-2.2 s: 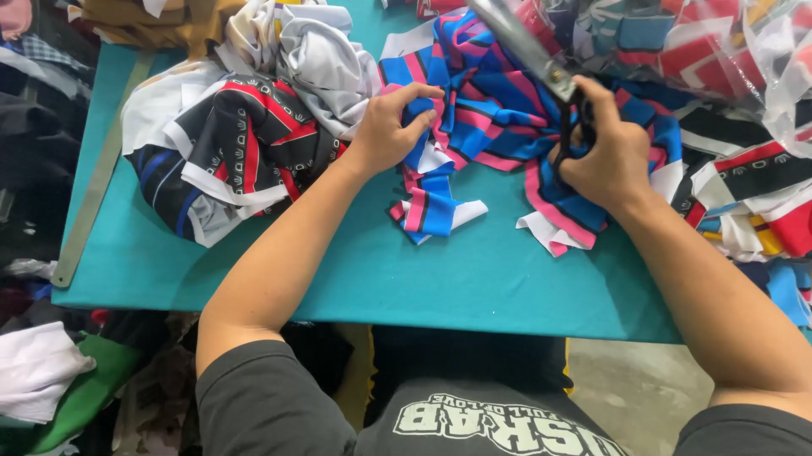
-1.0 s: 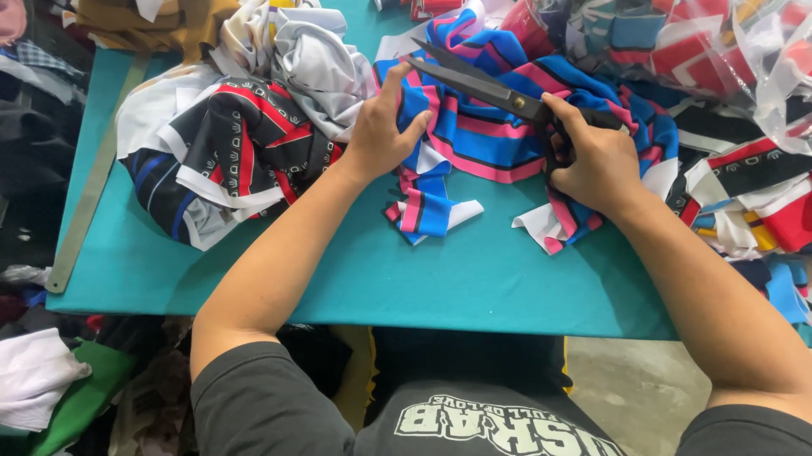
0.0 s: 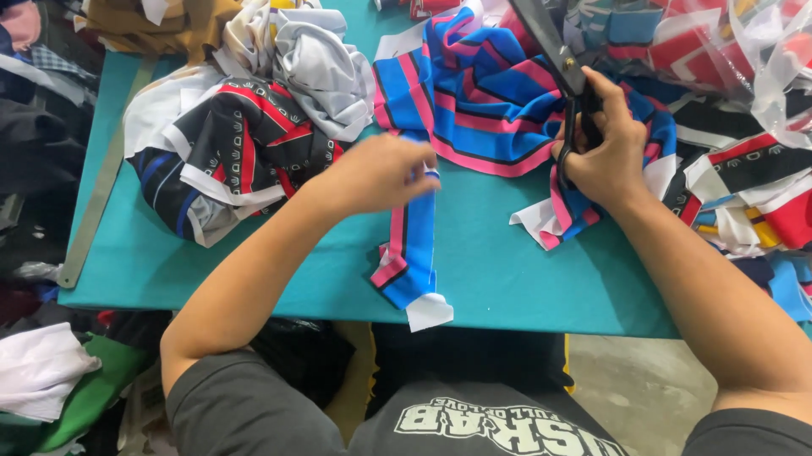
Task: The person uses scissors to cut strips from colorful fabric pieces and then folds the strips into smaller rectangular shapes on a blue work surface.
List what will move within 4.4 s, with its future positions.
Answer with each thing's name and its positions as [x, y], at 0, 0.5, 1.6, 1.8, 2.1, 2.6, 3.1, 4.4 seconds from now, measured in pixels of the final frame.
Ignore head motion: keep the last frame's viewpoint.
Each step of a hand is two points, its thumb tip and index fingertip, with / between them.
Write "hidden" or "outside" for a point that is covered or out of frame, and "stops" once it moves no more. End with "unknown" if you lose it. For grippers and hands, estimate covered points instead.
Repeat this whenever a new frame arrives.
large black-handled scissors: [567, 66] [548, 80] [542, 75] [568, 66] [605, 61] [501, 117] [564, 74] [584, 58]
blue and pink striped fabric: [520, 111] [520, 111] [511, 118] [520, 114] [525, 113] [547, 96] [523, 110] [517, 111]
blue and pink fabric strip: [411, 209] [412, 197] [435, 194] [437, 191] [435, 190] stops
left hand: [436, 186]/[431, 174] [413, 273]/[417, 276] [417, 92]/[400, 95] [420, 113]/[404, 105] [408, 87]/[396, 102] [396, 91]/[396, 85] [421, 110]/[392, 84] [380, 85]/[366, 86]
right hand: [560, 139]/[582, 70] [558, 142]/[569, 77] [529, 139]/[567, 76] [545, 133]/[589, 72] [566, 114]/[627, 66] [511, 159]/[527, 105] [534, 140]/[580, 81] [560, 125]/[597, 61]

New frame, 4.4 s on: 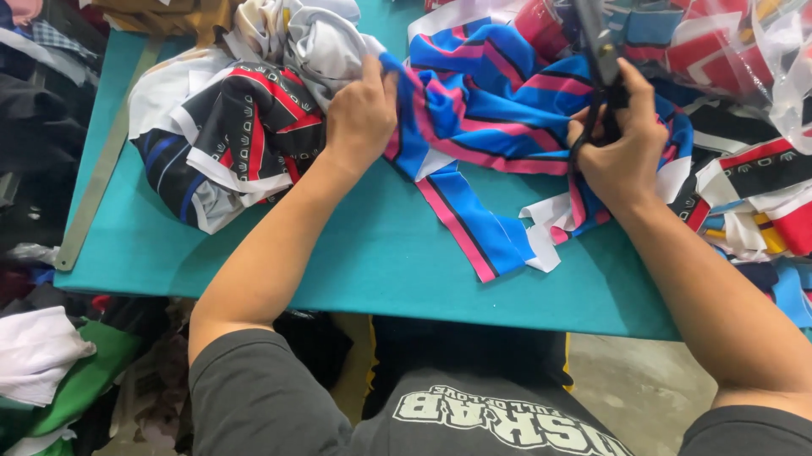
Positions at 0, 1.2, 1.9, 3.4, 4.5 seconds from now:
large black-handled scissors: [604, 56] [621, 55] [618, 56] [522, 132] [504, 166]
blue and pink striped fabric: [530, 108] [542, 107] [541, 106] [551, 109] [549, 112]
blue and pink fabric strip: [439, 187] [440, 182] [439, 182] [438, 179] [436, 168]
left hand: [393, 75]/[379, 76] [463, 134]/[456, 69] [437, 101]/[447, 91] [442, 114]/[456, 102] [418, 95]/[407, 45]
right hand: [575, 123]/[618, 59] [580, 118]/[628, 57] [577, 119]/[623, 59] [552, 190]/[508, 149] [573, 196]/[502, 166]

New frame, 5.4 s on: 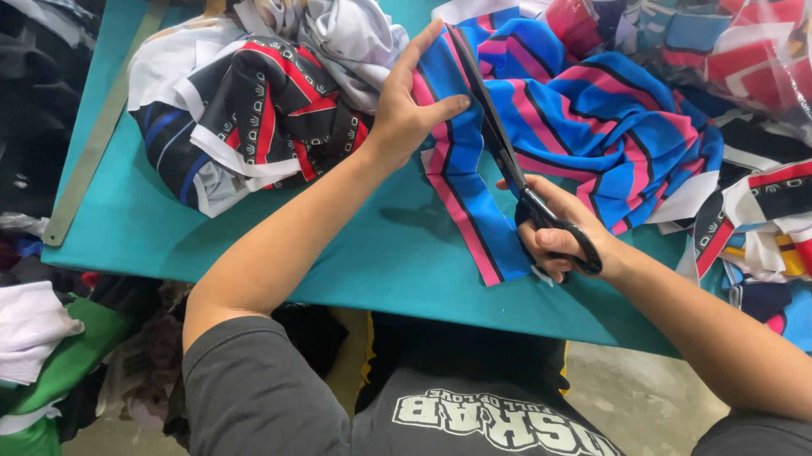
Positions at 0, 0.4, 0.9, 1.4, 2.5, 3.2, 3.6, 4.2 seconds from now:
left hand: [468, 100]/[438, 23] [467, 97]/[437, 23] [468, 103]/[439, 21] [475, 113]/[445, 24] [469, 104]/[446, 22] [480, 117]/[447, 28] [481, 120]/[448, 26] [472, 103]/[447, 20]
right hand: [537, 239]/[496, 186] [529, 241]/[498, 189] [516, 235]/[498, 189] [520, 236]/[498, 189] [523, 251]/[497, 179] [522, 244]/[498, 202] [513, 243]/[502, 211] [524, 250]/[503, 209]

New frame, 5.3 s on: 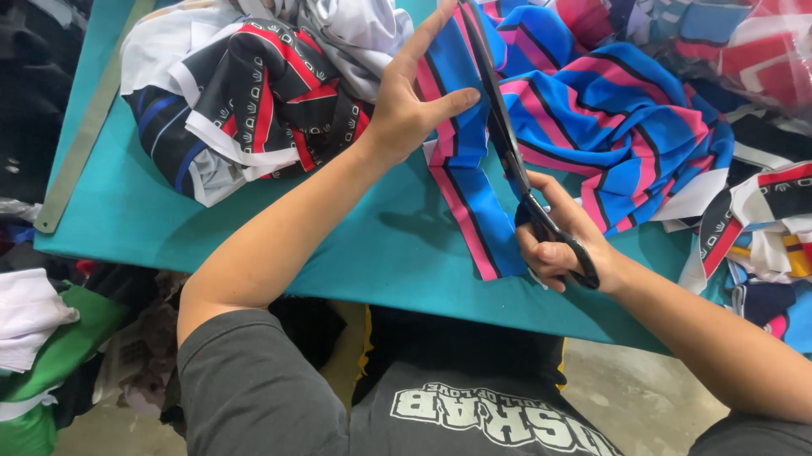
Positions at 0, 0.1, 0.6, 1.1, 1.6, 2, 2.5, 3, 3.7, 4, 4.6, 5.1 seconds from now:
left hand: [478, 93]/[450, 3] [480, 92]/[448, 4] [478, 94]/[448, 6] [461, 72]/[446, 5] [482, 95]/[443, 1] [481, 98]/[444, 2] [463, 73]/[444, 6] [471, 85]/[442, 7] [481, 94]/[445, 8] [480, 96]/[446, 9] [473, 86]/[449, 6] [477, 93]/[449, 8]
right hand: [539, 252]/[508, 180] [536, 249]/[508, 180] [526, 242]/[507, 185] [525, 244]/[507, 185] [529, 246]/[508, 183] [520, 242]/[505, 184] [536, 251]/[509, 170] [547, 249]/[507, 168] [550, 243]/[512, 168] [535, 241]/[513, 172] [542, 242]/[516, 172] [526, 239]/[513, 173]

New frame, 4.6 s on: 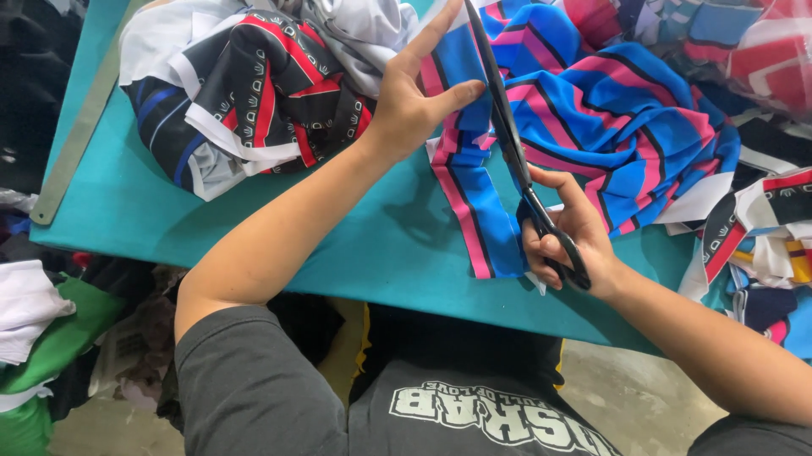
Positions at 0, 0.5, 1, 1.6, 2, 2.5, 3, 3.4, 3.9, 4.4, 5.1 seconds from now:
large black-handled scissors: [515, 157] [514, 157] [515, 157] [512, 160] [506, 161] [513, 159] [514, 158] [514, 158] [509, 158] [513, 159] [555, 106]
blue and pink fabric strip: [461, 158] [461, 159] [460, 159] [461, 159] [461, 160] [461, 163] [462, 164] [463, 164] [462, 165] [469, 176] [479, 201]
left hand: [480, 84]/[458, 2] [483, 91]/[458, 4] [489, 102]/[460, 9] [459, 54]/[448, 19] [445, 43]/[457, 32] [444, 60]/[466, 49] [448, 72]/[478, 60] [450, 74]/[477, 60] [450, 75]/[477, 61] [462, 97]/[485, 96] [498, 160]/[516, 159]
right hand: [547, 244]/[522, 172] [530, 240]/[518, 173] [533, 242]/[520, 171] [523, 236]/[515, 172] [522, 235]/[510, 176] [548, 237]/[521, 175] [547, 239]/[521, 175] [542, 236]/[519, 173] [521, 236]/[513, 173] [522, 234]/[515, 171] [563, 184]/[580, 134]

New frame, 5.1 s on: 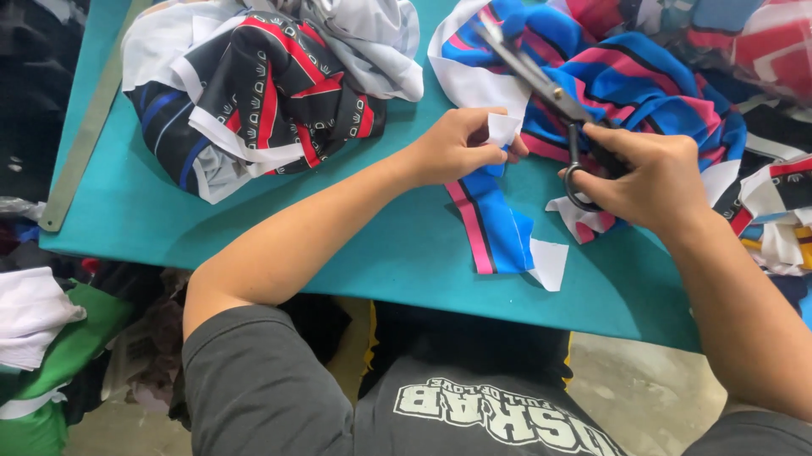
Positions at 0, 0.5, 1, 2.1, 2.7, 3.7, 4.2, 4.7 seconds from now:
blue and pink fabric strip: [485, 196] [482, 203] [491, 206] [493, 204] [499, 216] [524, 168] [516, 166] [529, 186]
left hand: [503, 154]/[521, 153] [499, 162]/[491, 156] [504, 162]/[494, 156] [510, 164]/[497, 156] [517, 170]/[523, 174] [496, 127]/[513, 88] [487, 99]/[499, 96] [514, 165]/[552, 139]
right hand: [568, 176]/[584, 125] [644, 152]/[651, 125] [629, 110]/[637, 93] [567, 157]/[566, 165] [537, 145]/[520, 106] [547, 160]/[525, 148] [525, 195]/[518, 193] [526, 179]/[513, 182]

